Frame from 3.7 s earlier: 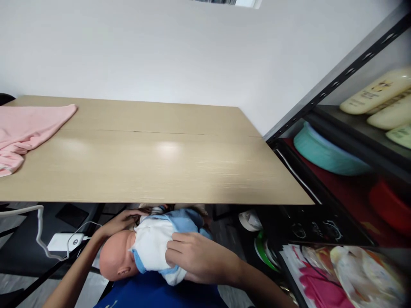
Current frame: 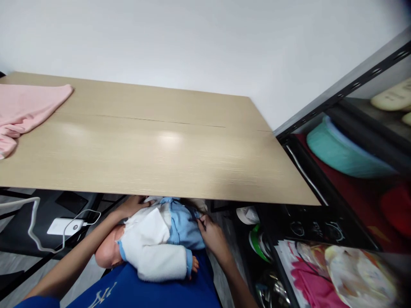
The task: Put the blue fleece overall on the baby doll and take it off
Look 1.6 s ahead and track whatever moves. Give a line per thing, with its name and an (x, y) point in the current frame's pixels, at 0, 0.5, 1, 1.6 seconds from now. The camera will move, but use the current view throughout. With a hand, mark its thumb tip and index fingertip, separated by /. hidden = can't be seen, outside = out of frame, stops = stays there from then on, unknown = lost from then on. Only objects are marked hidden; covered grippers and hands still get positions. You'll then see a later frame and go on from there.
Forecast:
blue fleece overall: (185, 225) (198, 224) (227, 224) (270, 229)
right hand: (199, 220)/(199, 224) (215, 216)/(215, 218) (248, 221)/(249, 222) (302, 231)/(308, 238)

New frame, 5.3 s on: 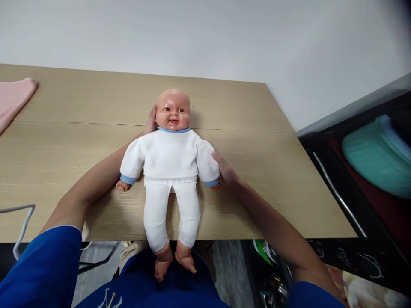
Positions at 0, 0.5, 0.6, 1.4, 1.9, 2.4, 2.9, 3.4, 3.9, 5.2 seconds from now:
baby doll in white clothes: (170, 171) (170, 161) (170, 160) (170, 154) stops
left hand: (156, 101)/(177, 105) (160, 97)/(175, 99) (160, 96)/(176, 99) (162, 97)/(179, 104) (159, 106)/(169, 94) (161, 104)/(168, 100) (162, 103)/(168, 102) (167, 104)/(171, 103) unknown
right hand: (208, 151)/(195, 154) (199, 162)/(201, 149) (200, 162)/(202, 151) (204, 161)/(203, 153) (202, 161)/(202, 152) (202, 162)/(203, 153) (202, 162)/(202, 152) (202, 163)/(203, 153) (202, 160)/(203, 151) (221, 238)/(217, 230)

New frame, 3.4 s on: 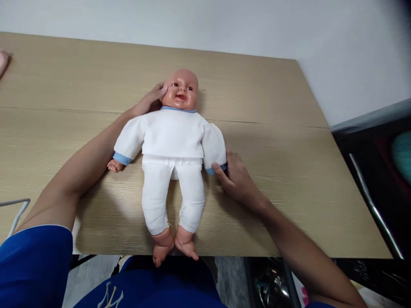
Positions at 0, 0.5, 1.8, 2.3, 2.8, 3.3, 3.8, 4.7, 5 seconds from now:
blue fleece overall: hidden hidden (202, 235) (209, 253) (221, 286) outside outside (181, 264) (179, 258)
right hand: (212, 164)/(213, 151) (211, 161)/(213, 148) (227, 246)/(222, 235) unknown

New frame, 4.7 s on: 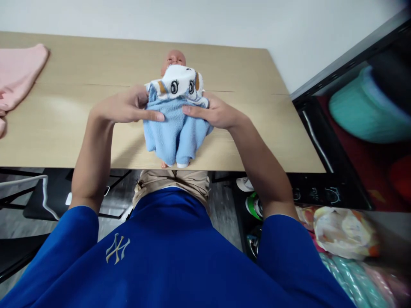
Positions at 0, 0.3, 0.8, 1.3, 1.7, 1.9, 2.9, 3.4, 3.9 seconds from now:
blue fleece overall: (177, 118) (177, 129) (173, 126) (178, 130) (178, 134) (181, 133) (189, 112) (190, 116) (189, 116)
right hand: (179, 114)/(172, 109) (179, 140)/(165, 119) (179, 140)/(169, 118) (180, 120)/(170, 113) (183, 143)/(169, 124) (186, 127)/(172, 123) (192, 111)/(186, 96) (193, 116)/(187, 103) (191, 113)/(185, 109)

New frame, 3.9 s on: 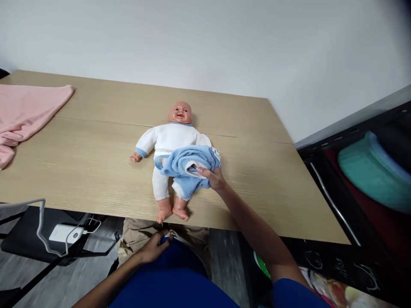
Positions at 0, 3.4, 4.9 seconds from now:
blue fleece overall: (192, 167) (204, 165) (209, 166)
right hand: (194, 167)/(189, 157) (201, 167)/(202, 165) (206, 174)/(206, 176)

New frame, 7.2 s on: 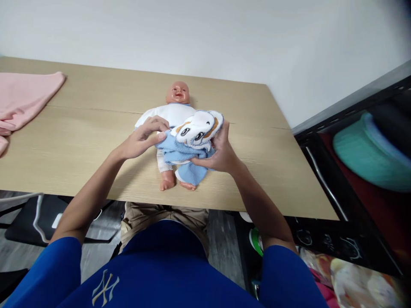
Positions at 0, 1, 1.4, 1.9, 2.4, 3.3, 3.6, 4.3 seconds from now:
blue fleece overall: (189, 147) (187, 150) (183, 165) (179, 179) (175, 179) (180, 172) (181, 174) (184, 158)
left hand: (167, 138)/(165, 140) (175, 156)/(166, 130) (171, 170)/(166, 166) (173, 183)/(168, 184) (164, 176)/(167, 179) (169, 178)/(167, 162) (169, 178)/(165, 165) unknown
right hand: (186, 162)/(200, 123) (185, 154)/(189, 149) (173, 174)/(166, 152) (172, 173)/(167, 173) (170, 175)/(165, 170) (178, 171)/(176, 165) (179, 174)/(177, 157) (181, 159)/(181, 153)

